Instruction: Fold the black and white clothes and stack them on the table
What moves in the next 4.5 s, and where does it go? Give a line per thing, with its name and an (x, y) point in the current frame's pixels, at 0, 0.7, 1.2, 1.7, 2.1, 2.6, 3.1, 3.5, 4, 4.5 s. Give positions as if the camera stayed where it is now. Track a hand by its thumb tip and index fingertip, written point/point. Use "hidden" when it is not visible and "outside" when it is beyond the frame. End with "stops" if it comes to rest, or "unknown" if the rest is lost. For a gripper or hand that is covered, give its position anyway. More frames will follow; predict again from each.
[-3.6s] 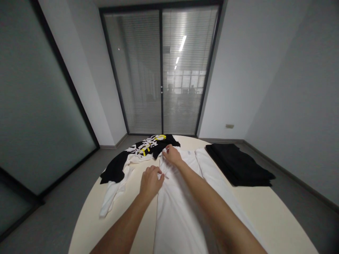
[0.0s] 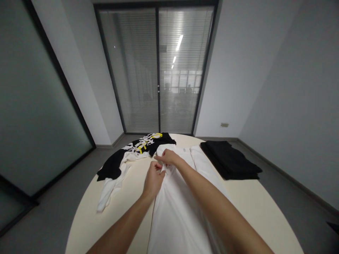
white shirt: (184, 198) (189, 199) (194, 200) (197, 198) (196, 198) (196, 199) (195, 198) (192, 195) (192, 197) (194, 203)
left hand: (163, 171)/(160, 167) (173, 185)/(174, 183) (180, 203)/(190, 199) (190, 211)/(196, 217) (189, 212)/(193, 219) (187, 210)/(193, 197) (179, 205)/(189, 195) (175, 191)/(181, 183) (167, 211)/(168, 195) (158, 215)/(162, 207)
right hand: (156, 158)/(162, 159) (168, 158)/(168, 159) (173, 156)/(174, 153) unknown

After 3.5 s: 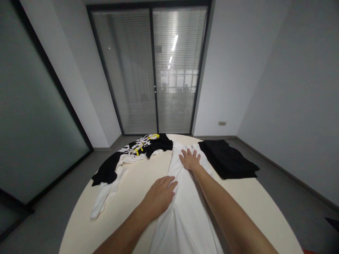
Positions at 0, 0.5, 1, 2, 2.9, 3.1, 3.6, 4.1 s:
white shirt: (190, 197) (190, 198) (191, 206) (191, 210) (191, 213) stops
left hand: (172, 194)/(178, 185) (163, 215)/(165, 198) (154, 220)/(159, 211) (162, 246)/(158, 232) outside/(163, 245) outside outside (172, 195)/(175, 191)
right hand: (180, 155)/(183, 150) (181, 156)/(182, 151) (175, 231)/(169, 210) (180, 207)/(173, 201) (179, 205)/(173, 202) (178, 203)/(173, 203) (182, 196)/(178, 197) (191, 206)/(186, 206)

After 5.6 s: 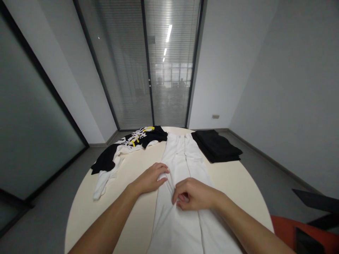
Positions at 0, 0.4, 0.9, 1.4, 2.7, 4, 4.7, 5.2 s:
left hand: (166, 179)/(170, 174) (166, 180)/(170, 173) (167, 186)/(171, 182) (172, 227)/(178, 228) outside outside (178, 230)/(182, 229) (182, 230)/(186, 230)
right hand: (181, 206)/(173, 207) (175, 227)/(169, 225) (186, 204)/(179, 206) (183, 178)/(183, 182) (182, 180)/(181, 182) (182, 187)/(180, 185) (179, 155)/(178, 155) (182, 153)/(180, 151)

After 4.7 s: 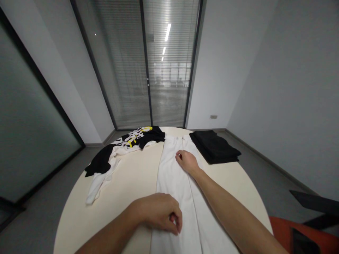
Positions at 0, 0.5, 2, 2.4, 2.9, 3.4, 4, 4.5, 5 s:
white shirt: (182, 190) (183, 191) (184, 192) (184, 192) (183, 191) (184, 189) (182, 180) (180, 175) (182, 177)
left hand: (176, 236)/(180, 235) (180, 237)/(185, 236) outside (188, 219)/(191, 188) (190, 232)/(194, 202) (182, 197)/(181, 176) unknown
right hand: (178, 156)/(177, 156) (180, 154)/(178, 152) (179, 160)/(180, 161) (179, 160)/(181, 150) (178, 170)/(180, 157) (181, 156)/(181, 155) (169, 141)/(171, 140) (168, 134)/(169, 133) (174, 139)/(175, 135)

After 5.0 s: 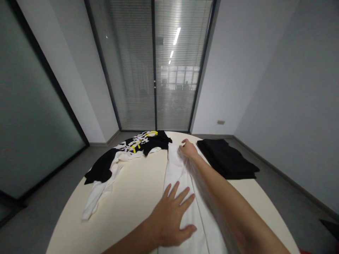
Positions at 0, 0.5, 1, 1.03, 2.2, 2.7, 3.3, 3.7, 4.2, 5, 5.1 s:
white shirt: (189, 193) (192, 202) (190, 199) (190, 199) (189, 196) (192, 205) (188, 199) (184, 192) (185, 198) (189, 207) (188, 207)
left hand: (195, 233)/(196, 196) (192, 239)/(202, 205) (205, 239)/(213, 232) (207, 240)/(213, 233) (208, 244)/(209, 239) (206, 245)/(207, 238) (198, 228)/(199, 224) (198, 233)/(204, 216) (202, 241)/(204, 240) outside outside
right hand: (181, 147)/(182, 142) (185, 158)/(181, 155) (190, 155)/(193, 154) (191, 154)/(193, 154) (185, 154)/(189, 149) (185, 167)/(186, 158) (176, 159)/(181, 152) (176, 153)/(180, 147) (187, 156)/(183, 152) (191, 160)/(189, 160) (190, 161)/(188, 161)

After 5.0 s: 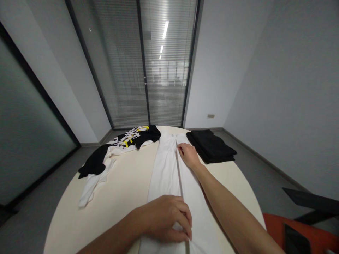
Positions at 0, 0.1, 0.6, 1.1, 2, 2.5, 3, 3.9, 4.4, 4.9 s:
left hand: (189, 243)/(190, 243) (186, 246)/(186, 244) (179, 253)/(180, 251) outside outside outside outside outside outside outside
right hand: (179, 148)/(177, 149) (179, 150)/(176, 150) (177, 150)/(174, 150) (177, 151)/(175, 151) (178, 159)/(174, 156) stops

